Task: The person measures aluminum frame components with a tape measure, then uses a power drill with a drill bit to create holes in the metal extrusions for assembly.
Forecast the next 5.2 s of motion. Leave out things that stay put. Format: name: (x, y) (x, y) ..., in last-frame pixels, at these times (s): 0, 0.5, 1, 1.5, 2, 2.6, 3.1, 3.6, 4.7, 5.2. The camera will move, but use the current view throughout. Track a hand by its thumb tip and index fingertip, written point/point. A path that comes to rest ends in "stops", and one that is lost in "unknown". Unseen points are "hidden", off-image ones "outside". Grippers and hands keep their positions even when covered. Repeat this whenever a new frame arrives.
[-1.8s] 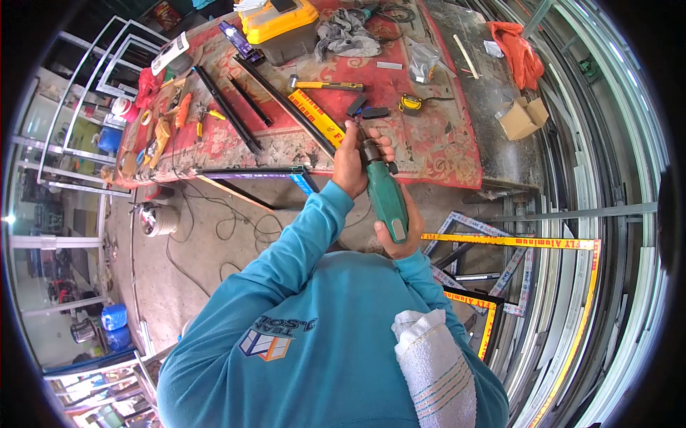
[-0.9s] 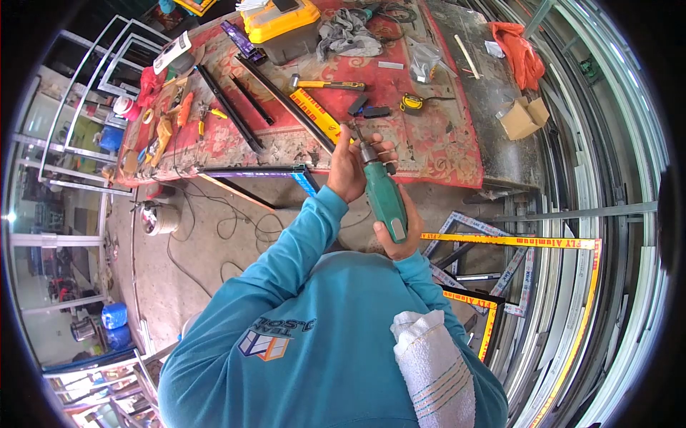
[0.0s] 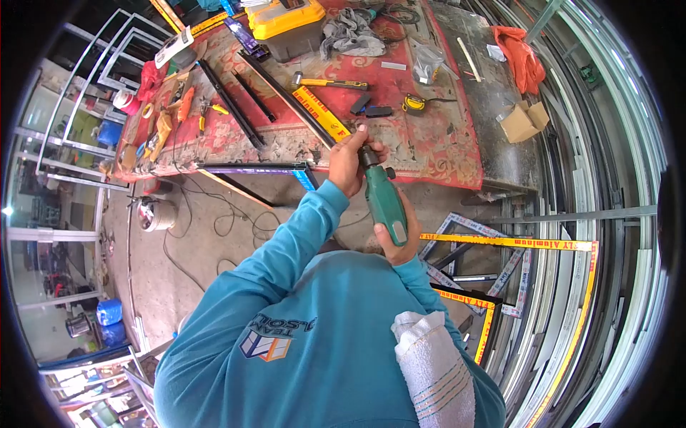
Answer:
green power drill: (384, 198) (391, 194) (384, 196) (371, 195) (364, 190) (332, 180) (326, 161) (347, 153) (403, 144) (407, 144)
left hand: (362, 127)/(369, 140) (372, 132)/(399, 146) (382, 146)/(380, 160) (360, 139)/(378, 151) (333, 153)/(366, 162) (306, 128)/(333, 138) (316, 113)/(338, 121) (344, 101)/(348, 116) (407, 106)/(407, 113) (387, 84)/(403, 95)
right hand: (379, 226)/(400, 189) (397, 220)/(401, 189) (382, 224)/(400, 184) (369, 219)/(388, 182) (362, 213)/(378, 179) (333, 201)/(348, 173) (344, 176)/(337, 163) (371, 163)/(355, 152) (425, 147)/(401, 138) (431, 153)/(409, 140)

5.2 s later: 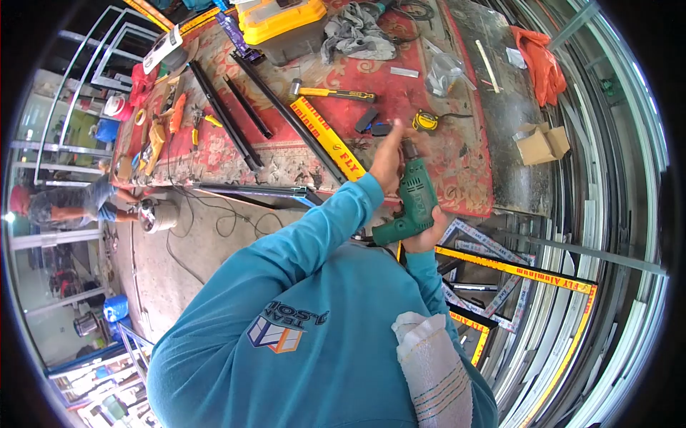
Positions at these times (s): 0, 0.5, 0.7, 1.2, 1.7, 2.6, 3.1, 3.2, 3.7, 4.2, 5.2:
green power drill: (416, 195) (416, 197) (421, 199) (431, 203) (427, 202) (428, 206) (427, 205) (427, 205) (427, 206) (429, 209) (420, 207)
left hand: (398, 121)/(417, 134) (392, 122)/(406, 133) (399, 125)/(413, 133) (411, 131)/(423, 137) (412, 133)/(425, 138) (403, 134)/(423, 139) (400, 133)/(420, 139) (400, 133)/(420, 138) (418, 144)/(432, 155) (434, 164)/(435, 173) (421, 152)/(422, 168)
right hand: (441, 209)/(419, 187) (441, 210)/(415, 185) (444, 218)/(416, 188) (460, 222)/(429, 192) (455, 217)/(427, 190) (454, 221)/(430, 195) (449, 220)/(426, 195) (450, 220)/(427, 194) (450, 221)/(425, 197) (451, 224)/(427, 200) (436, 223)/(415, 199)

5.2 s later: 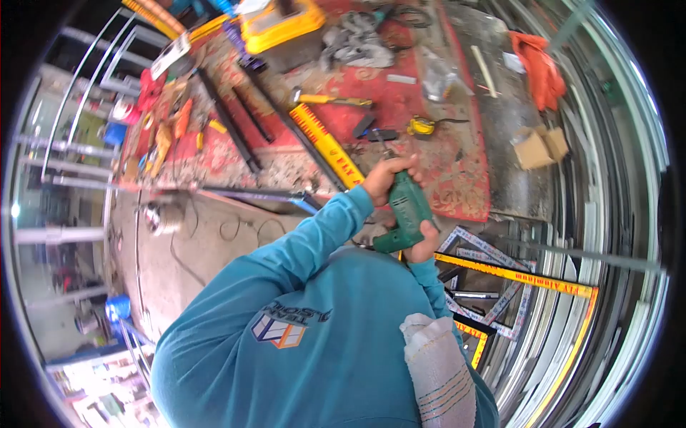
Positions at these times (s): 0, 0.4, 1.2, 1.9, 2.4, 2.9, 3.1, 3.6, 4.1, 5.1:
green power drill: (408, 207) (366, 211) (271, 231) (305, 233) (339, 231) (352, 219) stops
left hand: (409, 153)/(411, 168) (347, 175)/(345, 186) (251, 205)/(253, 218) (194, 227)/(214, 226) (239, 223)/(246, 205) (274, 184)/(284, 192) (279, 189)/(282, 193) stops
right hand: (425, 222)/(405, 199) (379, 227)/(376, 208) (279, 246)/(278, 216) (308, 242)/(315, 224) (345, 238)/(345, 222) (362, 218)/(354, 219) (360, 217)/(352, 217) (361, 218)/(352, 218) (361, 216)/(352, 216) (363, 210)/(349, 218)

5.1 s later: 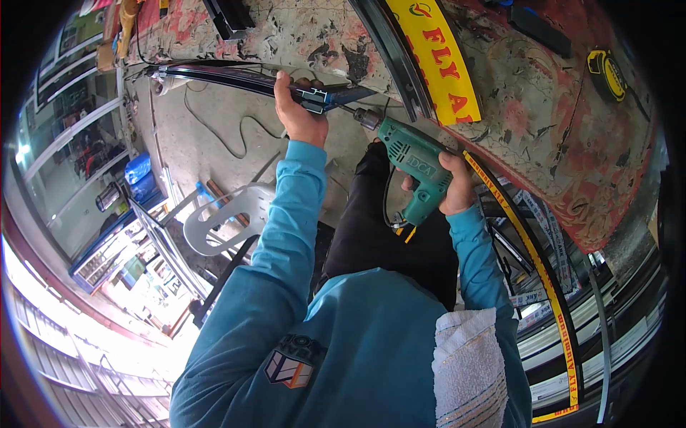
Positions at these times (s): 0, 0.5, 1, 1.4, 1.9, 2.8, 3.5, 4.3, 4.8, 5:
green power drill: (414, 159) (410, 151) (407, 148) (407, 142) (400, 144) (400, 140) (407, 137) (405, 147) (404, 153) (396, 155)
black aluminum frame: (241, 78) (241, 78) (243, 79) (244, 82) (241, 85) (243, 80) (257, 74) (266, 76) (262, 89) (260, 88)
left hand: (278, 75)/(289, 78) (276, 75)/(290, 79) (270, 77)/(291, 81) (268, 81)/(290, 84) (267, 84)/(287, 87) (267, 84)/(287, 86) (228, 95)/(261, 75) (221, 93)/(250, 79) (224, 105)/(248, 89) (224, 103)/(247, 89)
right hand: (445, 154)/(413, 149) (430, 161)/(416, 137) (425, 158)/(414, 135) (428, 151)/(413, 132) (419, 157)/(409, 133) (418, 152)/(406, 132) (432, 147)/(411, 129) (423, 155)/(407, 137) (419, 165)/(408, 139) (408, 168)/(401, 140)

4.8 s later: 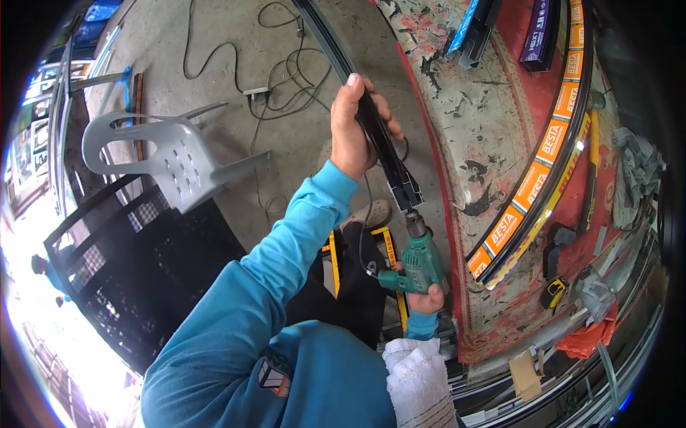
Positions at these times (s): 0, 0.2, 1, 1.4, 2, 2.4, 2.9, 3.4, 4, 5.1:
black aluminum frame: (352, 80) (351, 77) (366, 100) (362, 101) (361, 100) (360, 99) (361, 102) (362, 105) stops
left hand: (347, 75)/(375, 87) (348, 73)/(372, 85) (361, 72)/(375, 87) (356, 75)/(370, 88) stops
right hand: (434, 287)/(425, 250) (431, 288)/(423, 249) (421, 285)/(427, 245) (417, 284)/(427, 245) stops

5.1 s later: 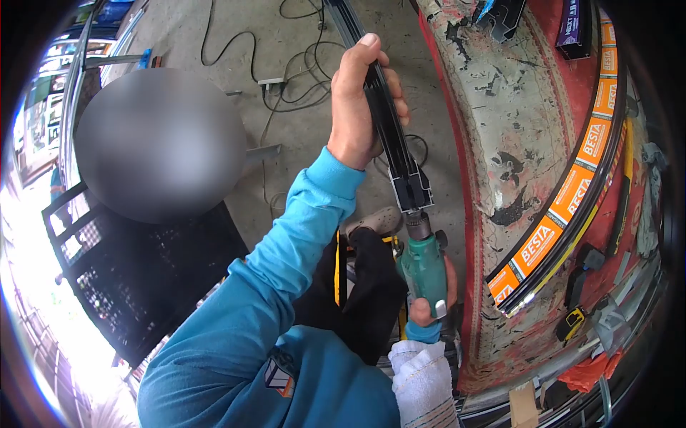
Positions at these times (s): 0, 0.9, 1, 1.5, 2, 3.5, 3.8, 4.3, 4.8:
green power drill: (423, 270) (421, 274) (424, 277) (443, 389) outside hidden hidden hidden (575, 426)
black aluminum frame: (372, 75) (360, 67) (356, 62) (356, 21) (379, 18) (73, 63) (142, 34) outside (365, 10)
left hand: (363, 36)/(389, 60) (352, 37)/(377, 60) (351, 37)/(378, 59) (381, 38)/(395, 59) (413, 34)/(361, 19) (60, 177)/(70, 151) (140, 212)/(126, 166) (330, 160)/(295, 108) (352, 159)/(386, 141)
right hand: (422, 302)/(445, 255) (421, 298)/(441, 249) (421, 298)/(444, 251) (434, 363)/(443, 323) (526, 407)/(531, 407) unknown

